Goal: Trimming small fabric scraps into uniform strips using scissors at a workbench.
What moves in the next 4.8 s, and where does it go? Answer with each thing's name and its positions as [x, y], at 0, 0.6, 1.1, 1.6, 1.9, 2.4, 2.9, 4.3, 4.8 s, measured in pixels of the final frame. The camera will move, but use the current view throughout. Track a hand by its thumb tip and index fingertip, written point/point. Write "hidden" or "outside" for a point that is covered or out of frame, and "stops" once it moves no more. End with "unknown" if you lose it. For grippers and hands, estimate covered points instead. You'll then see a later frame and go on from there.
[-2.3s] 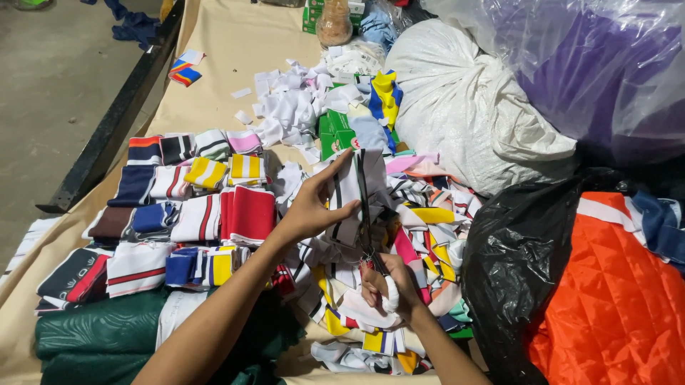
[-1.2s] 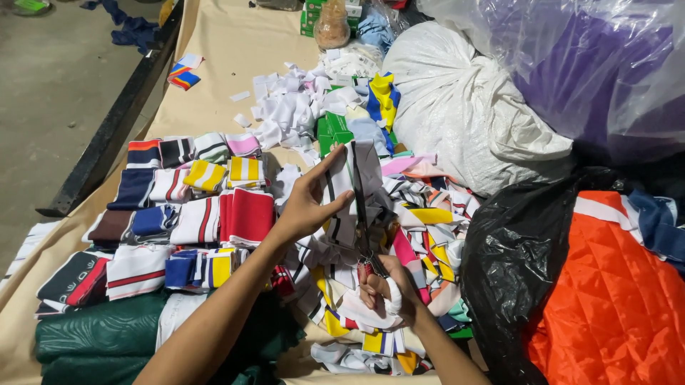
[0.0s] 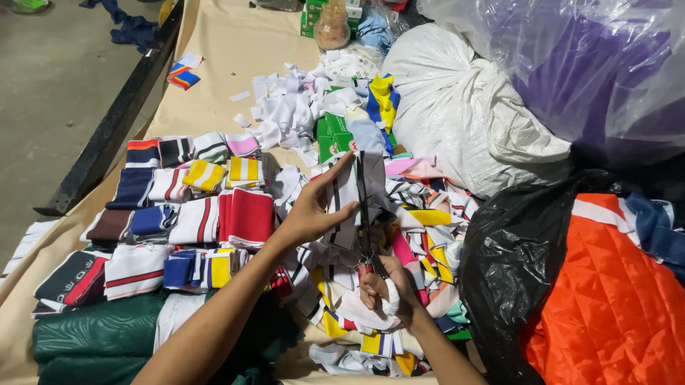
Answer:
left hand: [357, 203]/[351, 151] [358, 207]/[353, 152] [350, 189]/[347, 154] [354, 197]/[350, 154] [354, 199]/[347, 153] [356, 203]/[349, 153] [357, 207]/[351, 151] [353, 195]/[349, 154] [351, 197]/[348, 154]

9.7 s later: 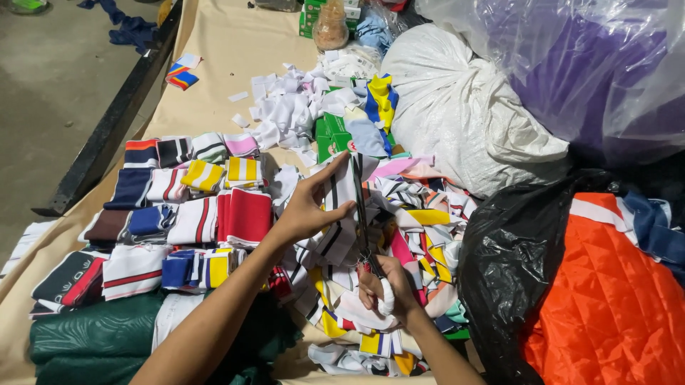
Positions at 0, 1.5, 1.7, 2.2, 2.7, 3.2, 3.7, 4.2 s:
left hand: [352, 204]/[345, 153] [351, 194]/[345, 155] [351, 195]/[343, 153] [354, 199]/[345, 154] [355, 200]/[347, 155] [350, 190]/[346, 154] stops

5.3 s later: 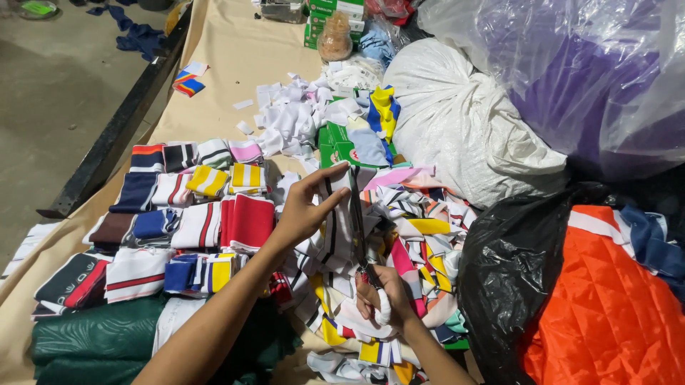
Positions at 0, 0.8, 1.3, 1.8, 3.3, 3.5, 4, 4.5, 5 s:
left hand: [346, 190]/[347, 166] [353, 201]/[350, 164] [352, 204]/[348, 160] [352, 206]/[348, 160] [352, 207]/[348, 161] [351, 206]/[347, 159] [349, 200]/[346, 161] [352, 205]/[350, 162] [352, 206]/[349, 161]

